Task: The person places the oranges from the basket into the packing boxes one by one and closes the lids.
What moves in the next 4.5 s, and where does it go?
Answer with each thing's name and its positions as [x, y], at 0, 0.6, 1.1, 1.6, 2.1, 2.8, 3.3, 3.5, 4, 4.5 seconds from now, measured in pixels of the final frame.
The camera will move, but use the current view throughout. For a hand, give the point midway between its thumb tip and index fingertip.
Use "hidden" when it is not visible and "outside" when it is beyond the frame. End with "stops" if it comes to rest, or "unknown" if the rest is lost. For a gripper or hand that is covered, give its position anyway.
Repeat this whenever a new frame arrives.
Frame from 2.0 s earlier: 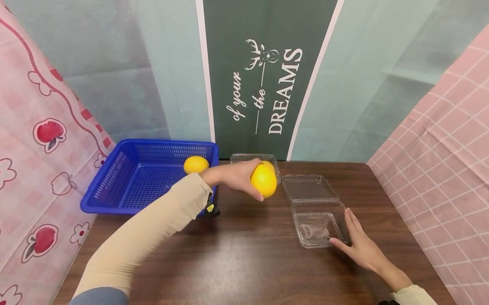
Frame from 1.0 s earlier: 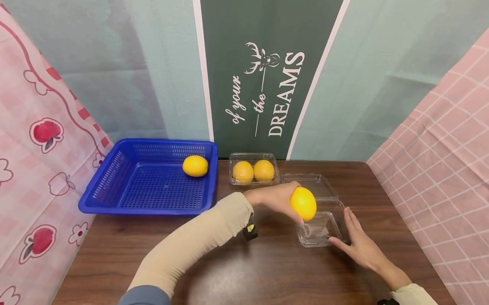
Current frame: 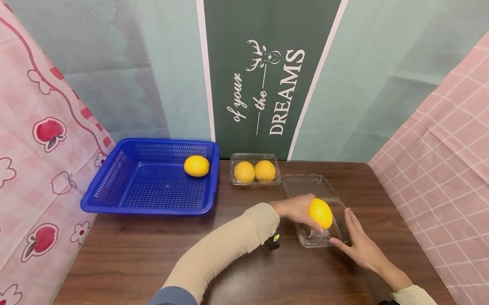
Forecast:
orange: [321, 214] [325, 221] [322, 225] [324, 226] [332, 226] stops
left hand: [328, 222] [331, 226] [329, 230] [325, 229] [335, 229] [337, 229] [338, 229] [338, 229] [336, 227] [338, 223]

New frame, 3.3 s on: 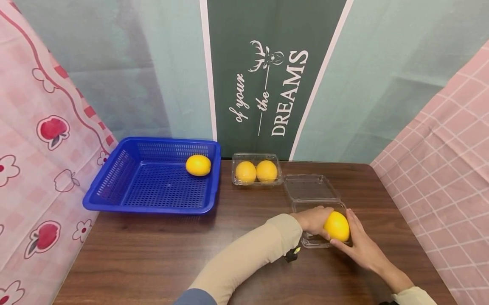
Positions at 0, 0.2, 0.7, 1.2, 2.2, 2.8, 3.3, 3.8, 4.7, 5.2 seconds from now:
left hand: [340, 228] [340, 228] [338, 227] [340, 222] [347, 211] [341, 209] [326, 191] [309, 175] [265, 144] [235, 136]

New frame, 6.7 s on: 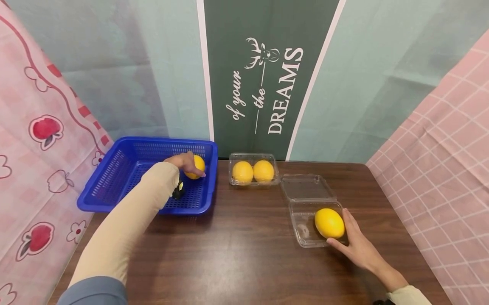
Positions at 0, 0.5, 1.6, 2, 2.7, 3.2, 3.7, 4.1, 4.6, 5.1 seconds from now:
orange: [195, 166] [194, 166] [194, 161] [194, 162] [192, 163] [184, 157] [189, 149] [192, 143] [202, 140] [212, 144]
left hand: [200, 168] [197, 167] [199, 164] [198, 165] [196, 163] [189, 156] [195, 149] [197, 143] [206, 140] [217, 143]

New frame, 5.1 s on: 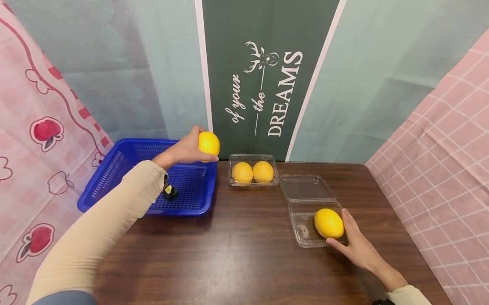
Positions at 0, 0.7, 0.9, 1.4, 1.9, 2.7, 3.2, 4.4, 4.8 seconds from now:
orange: [209, 146] [238, 158] [249, 162] [276, 172] [300, 186] [314, 214] [312, 216] [309, 221] [309, 221]
left hand: [214, 145] [246, 158] [257, 163] [285, 173] [310, 187] [326, 218] [325, 220] [319, 224] [319, 224]

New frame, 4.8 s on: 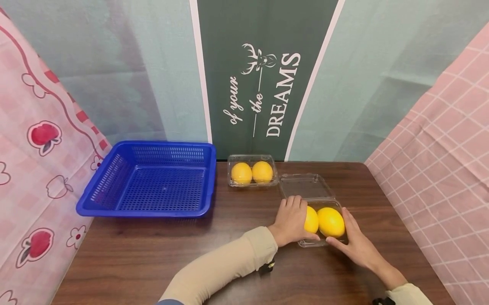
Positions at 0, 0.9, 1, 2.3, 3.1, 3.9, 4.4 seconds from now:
clear plastic clamshell box: [315, 213] [315, 213] [315, 213] [315, 213] [315, 208] [317, 205] [322, 202]
left hand: [319, 223] [320, 221] [320, 221] [290, 194] [295, 193] [298, 187] [300, 181]
right hand: [343, 225] [343, 224] [343, 224] [351, 191] [344, 185] [350, 180] [355, 174]

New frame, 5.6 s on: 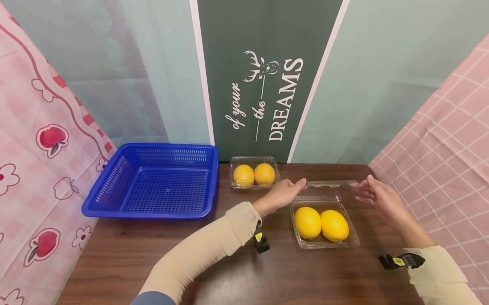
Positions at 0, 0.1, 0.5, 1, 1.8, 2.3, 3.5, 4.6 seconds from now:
clear plastic clamshell box: [324, 214] [324, 216] [324, 219] [325, 223] [325, 226] [324, 226] [323, 231] [323, 232]
left hand: [304, 191] [304, 192] [307, 199] [308, 209] [307, 233] [309, 247] [309, 258] [308, 259]
right hand: [371, 185] [371, 186] [370, 190] [370, 202] [368, 230] [366, 241] [366, 255] [367, 256]

